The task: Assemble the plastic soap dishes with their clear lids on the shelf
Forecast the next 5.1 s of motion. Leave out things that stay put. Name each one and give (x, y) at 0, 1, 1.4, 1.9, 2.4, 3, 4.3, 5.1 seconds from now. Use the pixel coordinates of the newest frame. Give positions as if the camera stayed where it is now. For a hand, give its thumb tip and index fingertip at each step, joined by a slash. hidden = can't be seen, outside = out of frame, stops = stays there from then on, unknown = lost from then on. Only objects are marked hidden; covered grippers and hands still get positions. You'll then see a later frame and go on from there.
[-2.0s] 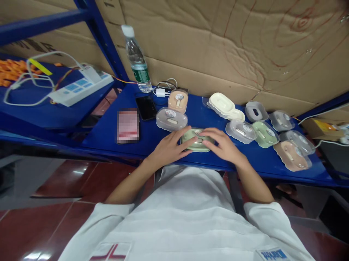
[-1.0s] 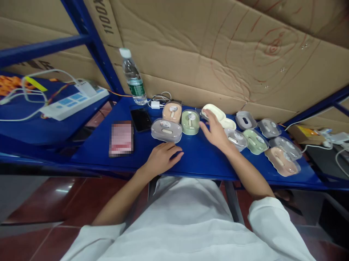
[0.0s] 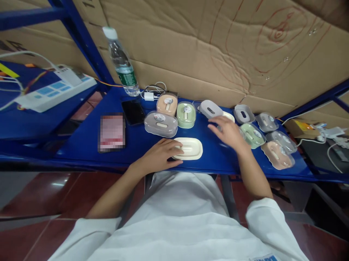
cream soap dish base: (187, 149) (188, 156) (188, 155) (189, 156) hidden hidden hidden hidden
grey slotted soap tray: (210, 109) (188, 145) (187, 145) (188, 145) (188, 150) (190, 148) (188, 146) (189, 145)
clear lid with sticker: (195, 107) (195, 107) (203, 108) (209, 113) (195, 144) (190, 144) stops
left hand: (181, 161)/(182, 155) (181, 159)/(183, 152) (181, 158)/(183, 152) (181, 158)/(183, 140) (182, 161)/(183, 146) (180, 156)/(183, 145) (180, 157)/(184, 148) (180, 155)/(184, 144)
right hand: (207, 129)/(206, 124) (195, 161)/(187, 154) (206, 119)/(203, 112) (214, 115)/(214, 115) (204, 158)/(203, 156) (198, 157)/(196, 140) (200, 154)/(194, 142) (200, 153)/(194, 140)

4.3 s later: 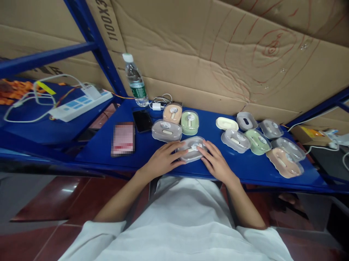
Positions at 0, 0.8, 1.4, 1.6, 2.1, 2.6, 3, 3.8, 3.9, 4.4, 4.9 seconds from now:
grey slotted soap tray: (191, 150) (192, 149) (197, 147) (197, 146) (194, 143) (195, 143) (207, 124) (206, 116) stops
clear lid with sticker: (192, 148) (193, 146) (198, 145) (198, 143) (195, 140) (196, 140) (208, 121) (206, 114) stops
cream soap dish base: (227, 124) (227, 124) (227, 124) (227, 124) (227, 124) (227, 124) (227, 124) (227, 124) (227, 124) (226, 122) (206, 147)
grey soap dish with lid: (236, 140) (236, 140) (236, 140) (236, 140) (236, 140) (236, 140) (236, 140) (224, 137) (217, 137) (206, 133) (206, 133)
left hand: (184, 161)/(188, 152) (184, 159)/(188, 149) (183, 161)/(191, 150) (182, 159)/(190, 149) (182, 158)/(188, 145) (183, 158)/(187, 143) (171, 143)/(171, 145) (181, 155)/(181, 155) (181, 155)/(181, 156) (181, 156)/(182, 156) (188, 174)/(197, 165)
right hand: (203, 158)/(197, 147) (203, 158)/(197, 145) (200, 160)/(199, 146) (201, 158)/(202, 145) (196, 156)/(193, 145) (196, 156)/(195, 145) (216, 133)/(212, 124) (211, 147)/(206, 140) (204, 152)/(199, 145) (224, 126)/(223, 122) (211, 159)/(206, 153)

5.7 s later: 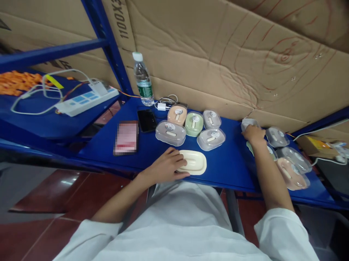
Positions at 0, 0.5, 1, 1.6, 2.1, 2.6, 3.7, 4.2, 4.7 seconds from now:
grey slotted soap tray: (250, 125) (256, 115) (231, 170) (231, 158) (212, 161) (193, 161) stops
clear lid with sticker: hidden hidden (254, 131) (254, 131) (254, 131) (254, 131) (246, 130) (232, 137) (209, 157)
left hand: (189, 173)/(182, 168) (188, 175)/(186, 168) (186, 174)/(183, 170) (185, 174)/(189, 163) (183, 176)/(190, 150) (184, 173)/(189, 160) (184, 170)/(186, 162) stops
right hand: (241, 132)/(247, 128) (249, 129)/(248, 125) (245, 167)/(239, 164) (229, 167)/(233, 153) (217, 177)/(212, 168) (196, 176)/(191, 166) (236, 125)/(239, 124) (227, 146)/(227, 129) (227, 156)/(198, 144)

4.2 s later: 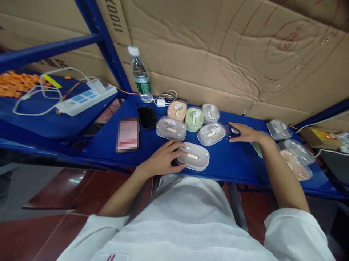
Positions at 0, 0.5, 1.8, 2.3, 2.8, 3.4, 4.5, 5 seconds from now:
grey slotted soap tray: (193, 156) (193, 155) (190, 153) (206, 143) (219, 132) stops
clear lid with sticker: (233, 131) (210, 151) (190, 151) (206, 140) (219, 130) stops
left hand: (185, 165)/(188, 157) (186, 164)/(186, 156) (185, 163)/(191, 143) (184, 160)/(190, 143) (184, 159)/(190, 148) (184, 159)/(188, 153) (185, 108)/(181, 102) (186, 114)/(181, 103)
right hand: (228, 141)/(228, 124) (229, 150)/(199, 139) (185, 164)/(188, 144) (211, 151)/(206, 139) (215, 152)/(215, 138) (298, 161)/(305, 155) (202, 111)/(208, 109) (211, 119)/(207, 109)

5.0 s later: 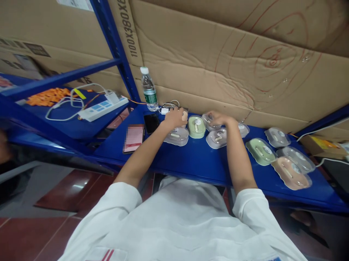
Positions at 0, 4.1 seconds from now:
peach soap dish tray: (183, 118) (196, 118)
clear lid of peach dish: (182, 113) (170, 121)
left hand: (186, 121)/(182, 111) (192, 115)/(195, 113)

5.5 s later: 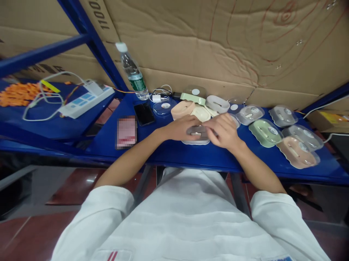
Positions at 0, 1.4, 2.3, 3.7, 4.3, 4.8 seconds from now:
grey slotted soap tray: (231, 122) (231, 122) (231, 122) (208, 130) (210, 131) (215, 108)
clear lid with sticker: (231, 120) (231, 120) (224, 124) (233, 126) (233, 126) hidden
grey slotted soap tray: (196, 137) (219, 106) (228, 105) stops
clear lid with sticker: (196, 131) (175, 100) stops
cream soap dish base: (196, 143) (201, 146) (202, 109) (191, 99) (197, 111) (197, 111)
left hand: (199, 138)/(205, 128) (208, 154)/(205, 144) (197, 123)/(202, 121) (179, 105)/(181, 97) (201, 129)/(202, 128) (202, 140)/(208, 142)
right hand: (205, 129)/(198, 127) (222, 111)/(218, 109) (224, 119)/(219, 111) (206, 133)/(201, 127) (203, 129)/(201, 126) (215, 115)/(213, 110)

